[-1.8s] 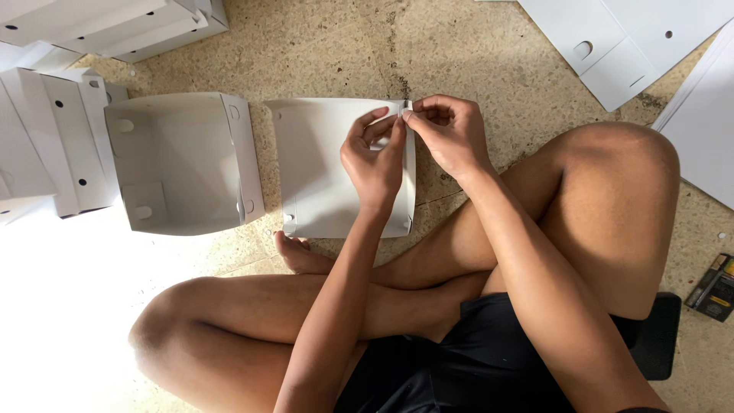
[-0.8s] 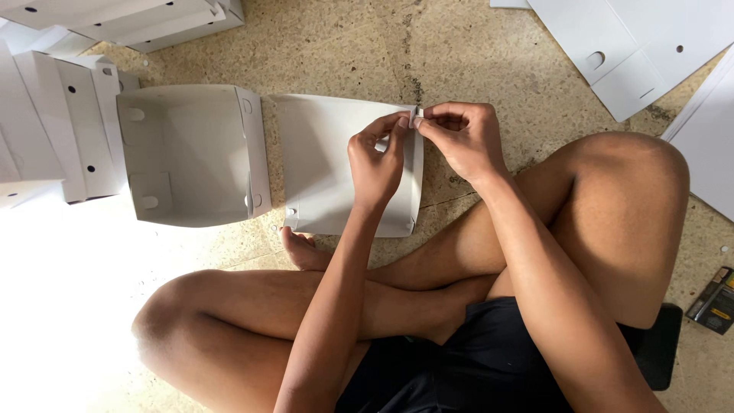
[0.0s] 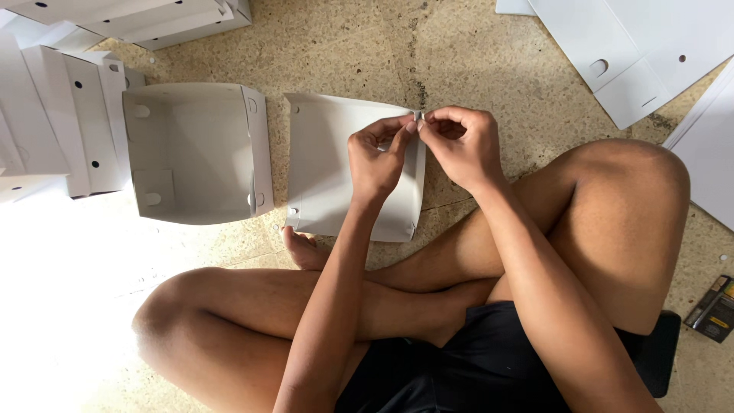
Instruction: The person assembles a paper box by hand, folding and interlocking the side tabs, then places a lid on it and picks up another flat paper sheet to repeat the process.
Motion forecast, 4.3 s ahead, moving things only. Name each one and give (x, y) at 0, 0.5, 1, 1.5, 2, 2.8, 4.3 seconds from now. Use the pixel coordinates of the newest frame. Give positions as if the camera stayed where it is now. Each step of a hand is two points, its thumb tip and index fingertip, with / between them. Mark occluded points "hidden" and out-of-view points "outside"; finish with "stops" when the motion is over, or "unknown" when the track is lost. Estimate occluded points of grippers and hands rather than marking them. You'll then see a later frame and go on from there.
left hand: (415, 123)/(415, 116) (403, 122)/(401, 105) (408, 119)/(409, 112) (407, 127)/(402, 126) (402, 127)/(397, 112) (406, 124)/(406, 120) (406, 125)/(411, 125)
right hand: (421, 125)/(420, 126) (418, 118)/(415, 121) (413, 114)/(410, 114) (408, 124)/(404, 124) (414, 122)/(413, 126) stops

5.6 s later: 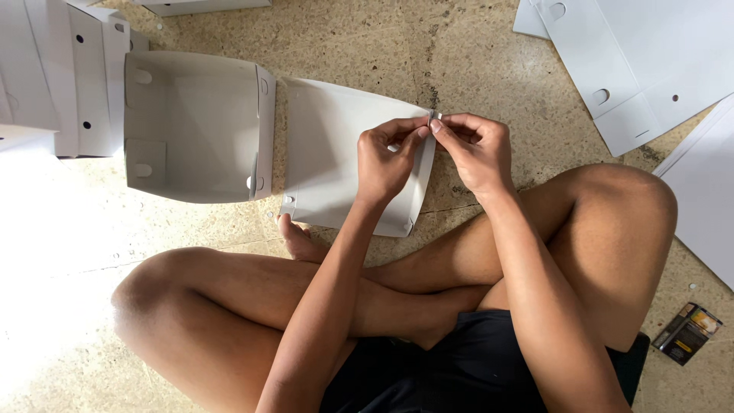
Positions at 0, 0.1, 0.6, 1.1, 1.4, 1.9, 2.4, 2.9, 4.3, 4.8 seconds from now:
shallow white paper box lid: (356, 157) (356, 157) (350, 161) (350, 159) (356, 166) (366, 165) (401, 146) (401, 91) (382, 96) (372, 91)
left hand: (429, 127)/(427, 120) (424, 124)/(428, 120) (421, 129)/(422, 131) (429, 149)/(429, 150) (440, 163)/(440, 163) (455, 175)/(447, 173) (471, 207)/(476, 188) (394, 188)/(380, 182) (451, 158)/(451, 142) (447, 144)/(444, 140)
right hand: (433, 122)/(435, 124) (433, 122)/(436, 124) (428, 128)/(432, 119) (440, 147)/(445, 138) (446, 145)/(455, 147) (460, 165)/(464, 167) (462, 126)/(467, 118) (485, 107)/(498, 110) (459, 149)/(455, 135) (451, 138)/(453, 125)

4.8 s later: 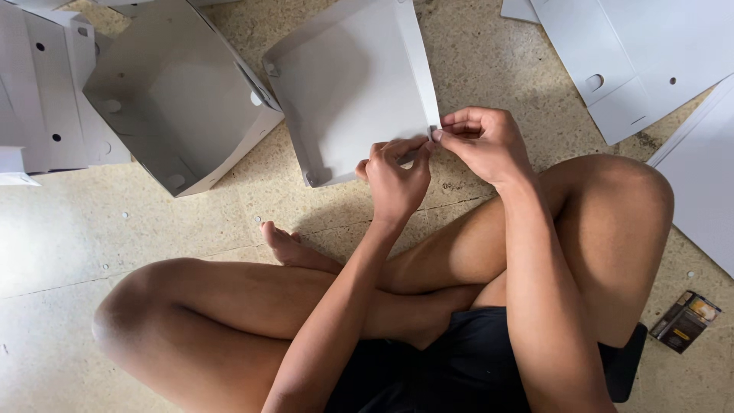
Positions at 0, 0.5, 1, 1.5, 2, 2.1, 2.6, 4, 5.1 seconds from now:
shallow white paper box lid: (352, 91) (348, 94) (346, 94) (342, 119) (344, 118) (343, 119) (339, 120) (333, 118) (371, 155)
left hand: (433, 143)/(429, 139) (430, 146)/(427, 138) (432, 145)/(426, 136) (422, 152)/(424, 143) (425, 151)/(425, 143) (422, 148)/(424, 141) (420, 153)/(423, 144) (419, 144)/(415, 134) (382, 247)/(380, 245)
right hand: (437, 136)/(439, 122) (436, 137)/(446, 109) (433, 138)/(437, 118) (431, 146)/(427, 134) (434, 147)/(431, 134) (430, 144)/(429, 128) (426, 145)/(423, 131) (423, 140)/(425, 124) (399, 234)/(415, 209)

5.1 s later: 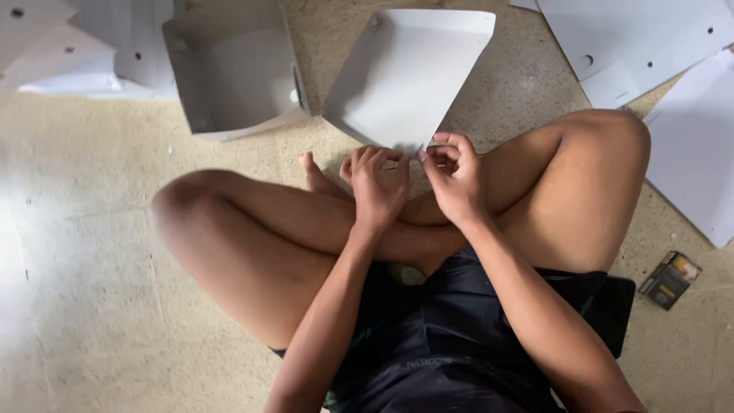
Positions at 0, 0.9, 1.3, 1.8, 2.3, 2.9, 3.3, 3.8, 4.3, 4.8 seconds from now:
shallow white paper box lid: (406, 80) (389, 77) (390, 78) (385, 77) (378, 82) (368, 96) (374, 91) (368, 88) (377, 94) (398, 105)
left hand: (408, 158)/(406, 158) (415, 149)/(416, 148) (413, 147)/(416, 147) (410, 144)/(415, 143) (417, 147)/(419, 142) (416, 155)/(416, 150) (428, 138)/(431, 133) (427, 124)/(430, 105) (433, 134)/(433, 121) (473, 5)/(447, 11)
right hand: (421, 158)/(435, 140) (425, 148)/(434, 129) (424, 150)/(435, 131) (423, 145)/(433, 127) (425, 145)/(435, 126) (423, 152)/(424, 145) (431, 140)/(445, 117) (435, 117)/(434, 99) (433, 100)/(444, 111) (459, 75)/(461, 53)

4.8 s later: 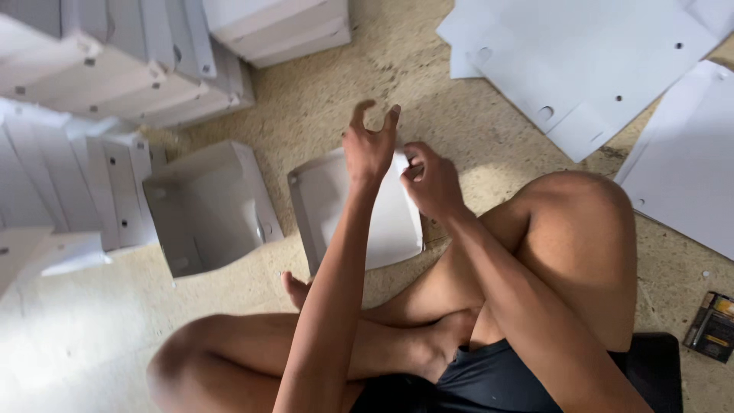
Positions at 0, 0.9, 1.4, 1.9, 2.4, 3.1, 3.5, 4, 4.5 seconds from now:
shallow white paper box lid: (356, 211) (348, 215) (347, 217) (348, 215) (347, 214) (348, 213) (348, 218) (348, 208) (359, 164)
left hand: (398, 111)/(380, 115) (389, 170)/(388, 165) (391, 171)/(388, 165) (379, 168)/(386, 165) (383, 165)/(383, 161) (389, 164)/(384, 157) (393, 169)/(394, 164) (395, 182)/(399, 164) (365, 262)/(303, 231)
right hand: (407, 170)/(405, 147) (400, 167)/(399, 166) (395, 166)/(395, 167) (393, 166)/(396, 165) (390, 164)/(390, 161) (391, 161)/(393, 159) (393, 166)/(397, 167) (408, 164)/(415, 154) (420, 186)/(425, 157)

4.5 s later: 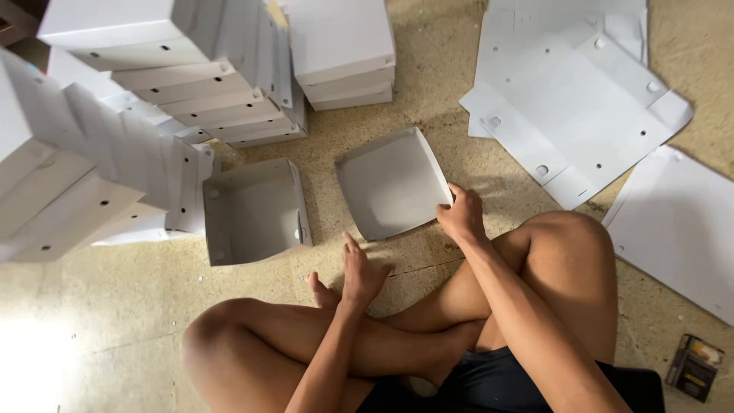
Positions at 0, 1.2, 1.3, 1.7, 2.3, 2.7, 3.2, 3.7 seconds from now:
shallow white paper box lid: (393, 184) (388, 194) (389, 193) (389, 199) (392, 209) (438, 192) (434, 178) (438, 162)
deep white paper box base: (256, 212) (256, 212) (256, 212) (256, 212) (256, 214) (296, 205) (314, 206) (338, 213)
left hand: (392, 260)/(342, 227) (338, 173)/(317, 157) (337, 166)/(330, 157) (339, 166)/(341, 164) (335, 188)/(315, 166) (345, 242)/(336, 220) (356, 254)/(353, 243) (349, 230)/(312, 200)
right hand: (442, 206)/(448, 186) (417, 150)/(421, 129) (416, 144)/(414, 133) (413, 151)/(413, 147) (429, 170)/(431, 167) (498, 187)/(498, 191) (496, 190)/(499, 183) (495, 186)/(502, 180)

